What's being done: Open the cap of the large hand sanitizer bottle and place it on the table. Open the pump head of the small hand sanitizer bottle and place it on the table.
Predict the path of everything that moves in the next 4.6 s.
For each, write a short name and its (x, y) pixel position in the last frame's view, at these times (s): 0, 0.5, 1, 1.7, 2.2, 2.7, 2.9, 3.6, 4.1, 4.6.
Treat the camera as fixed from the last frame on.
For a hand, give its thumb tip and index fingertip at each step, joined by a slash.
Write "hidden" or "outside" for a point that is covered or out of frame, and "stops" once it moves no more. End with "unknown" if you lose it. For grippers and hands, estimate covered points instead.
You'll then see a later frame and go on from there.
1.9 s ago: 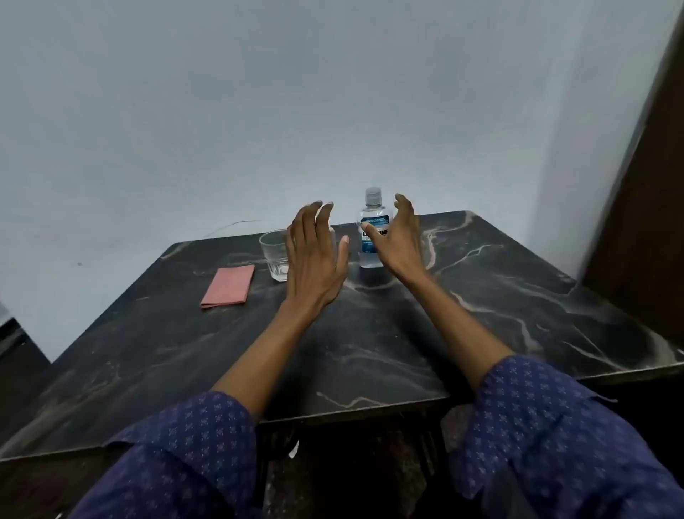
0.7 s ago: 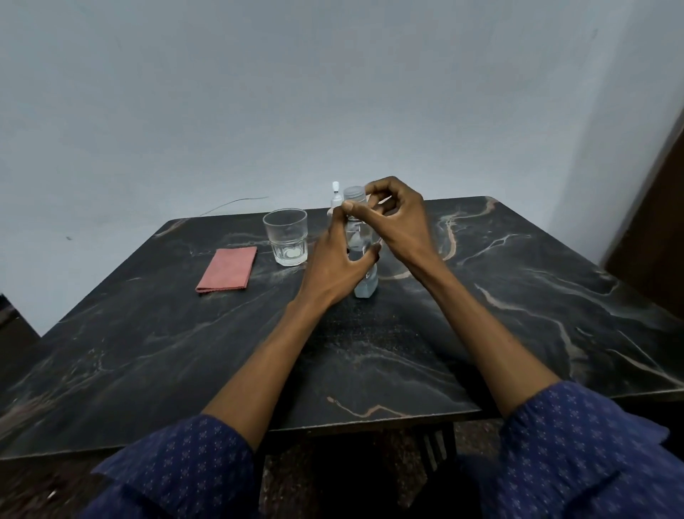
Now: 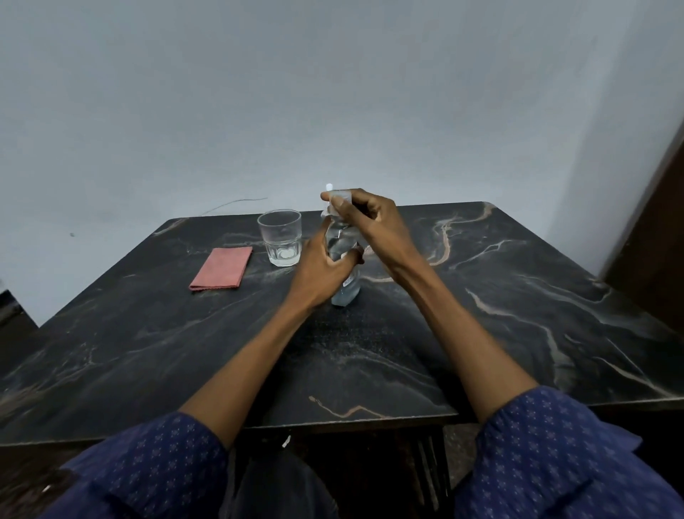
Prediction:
large clear bottle with blue label: (343, 257) (345, 256) (347, 245) (345, 252) (339, 247) (337, 248) (334, 246) (345, 239) (363, 235) (379, 228)
translucent bottle cap: (341, 200) (348, 201) (377, 214) (374, 214) (361, 190) (377, 205) (388, 229) hidden hidden hidden
left hand: (362, 244)/(355, 227) (367, 244)/(355, 221) (352, 260)/(344, 221) (357, 273)/(362, 230) (362, 261)/(345, 221) (361, 239)/(341, 221) (355, 240)/(333, 228) (355, 243)/(345, 221) (349, 225)/(331, 218) (345, 222)/(316, 199)
right hand: (336, 200)/(329, 200) (343, 199)/(343, 195) (363, 194)/(378, 222) (358, 197)/(377, 228) (369, 186)/(357, 178) (379, 210)/(378, 196) (385, 234)/(388, 221) (383, 245)/(379, 216) (370, 251)/(379, 232) (383, 247)/(396, 218)

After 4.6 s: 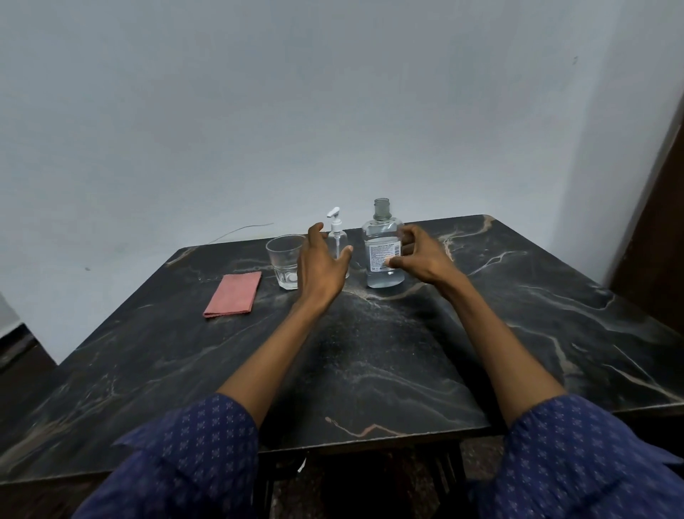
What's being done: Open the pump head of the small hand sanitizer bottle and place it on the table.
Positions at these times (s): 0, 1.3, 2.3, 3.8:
small clear bottle: (338, 249) (321, 279) (328, 284) (325, 278)
white pump head with tube: (336, 222) (326, 241) (331, 242) (367, 201)
left hand: (350, 244)/(321, 224) (337, 268)/(325, 261) (343, 268)/(336, 253) (335, 269)/(334, 248)
right hand: (388, 266)/(398, 238) (311, 245)/(334, 241) (326, 249)/(337, 239) (369, 198)/(394, 181)

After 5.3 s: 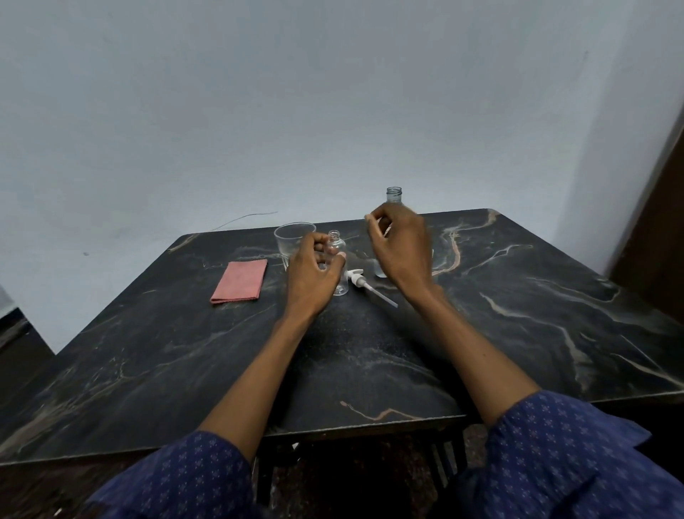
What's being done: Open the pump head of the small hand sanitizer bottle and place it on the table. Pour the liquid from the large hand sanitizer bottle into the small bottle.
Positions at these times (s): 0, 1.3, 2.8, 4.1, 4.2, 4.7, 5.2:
right hand: (371, 216)/(373, 223) (383, 239)/(382, 217) (385, 237)/(385, 213) (396, 229)/(388, 208) stops

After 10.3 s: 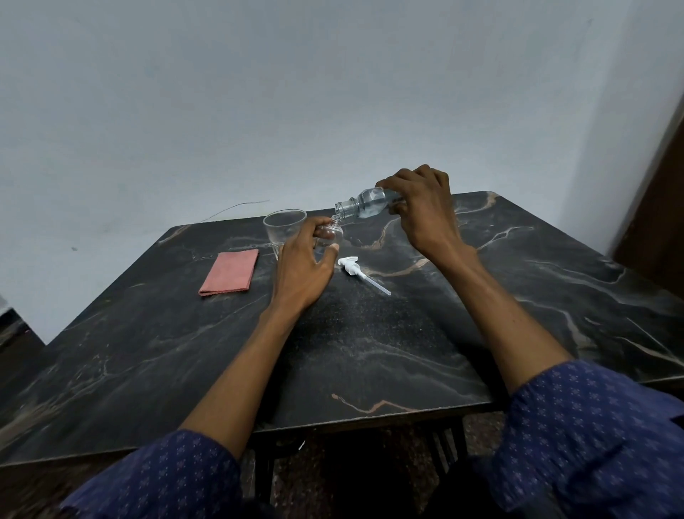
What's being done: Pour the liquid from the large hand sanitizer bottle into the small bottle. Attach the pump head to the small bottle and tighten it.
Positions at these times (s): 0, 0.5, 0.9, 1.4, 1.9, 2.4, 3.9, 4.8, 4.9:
large clear bottle with blue label: (379, 199) (380, 199) (380, 200) (382, 198) (382, 199) (379, 201) (378, 221) (379, 210) (379, 210)
right hand: (399, 208)/(383, 188) (398, 206)/(383, 187) (399, 205)/(383, 188) (401, 205)/(384, 187) (401, 205)/(383, 187) (398, 208)/(382, 188) (373, 234)/(384, 212) (361, 202)/(371, 216) (346, 234)/(357, 241)

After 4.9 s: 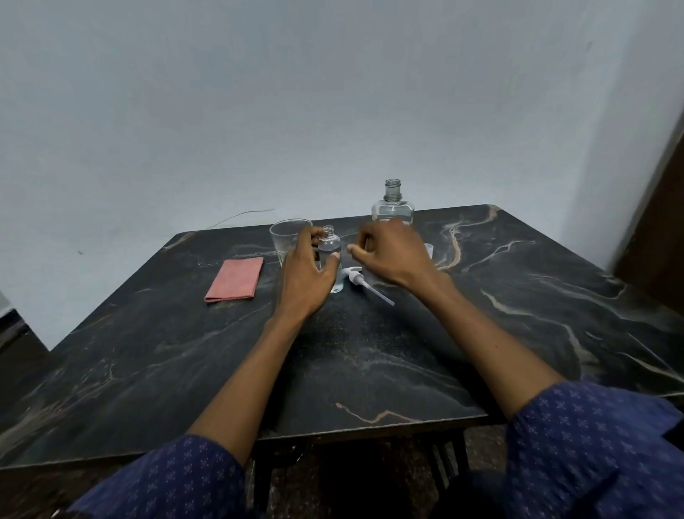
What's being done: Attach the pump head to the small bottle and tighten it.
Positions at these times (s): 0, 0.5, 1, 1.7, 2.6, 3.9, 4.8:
small clear bottle: (331, 259) (332, 260) (333, 259) (336, 260) (345, 266) (350, 267) (343, 263)
white pump head with tube: (359, 280) (352, 242) (367, 191) (372, 184) (344, 224) (347, 228) (340, 224)
left hand: (338, 251)/(324, 232) (340, 252)/(325, 234) (342, 254)/(329, 232) (346, 257)/(335, 235) (353, 256)/(338, 235) (355, 256)/(353, 239) (355, 253)/(344, 243)
right hand: (351, 245)/(362, 251) (347, 246)/(358, 243) (371, 193)/(370, 189) (376, 188)/(378, 181) (337, 231)/(347, 226) (346, 231)/(338, 228) (337, 225)/(346, 218)

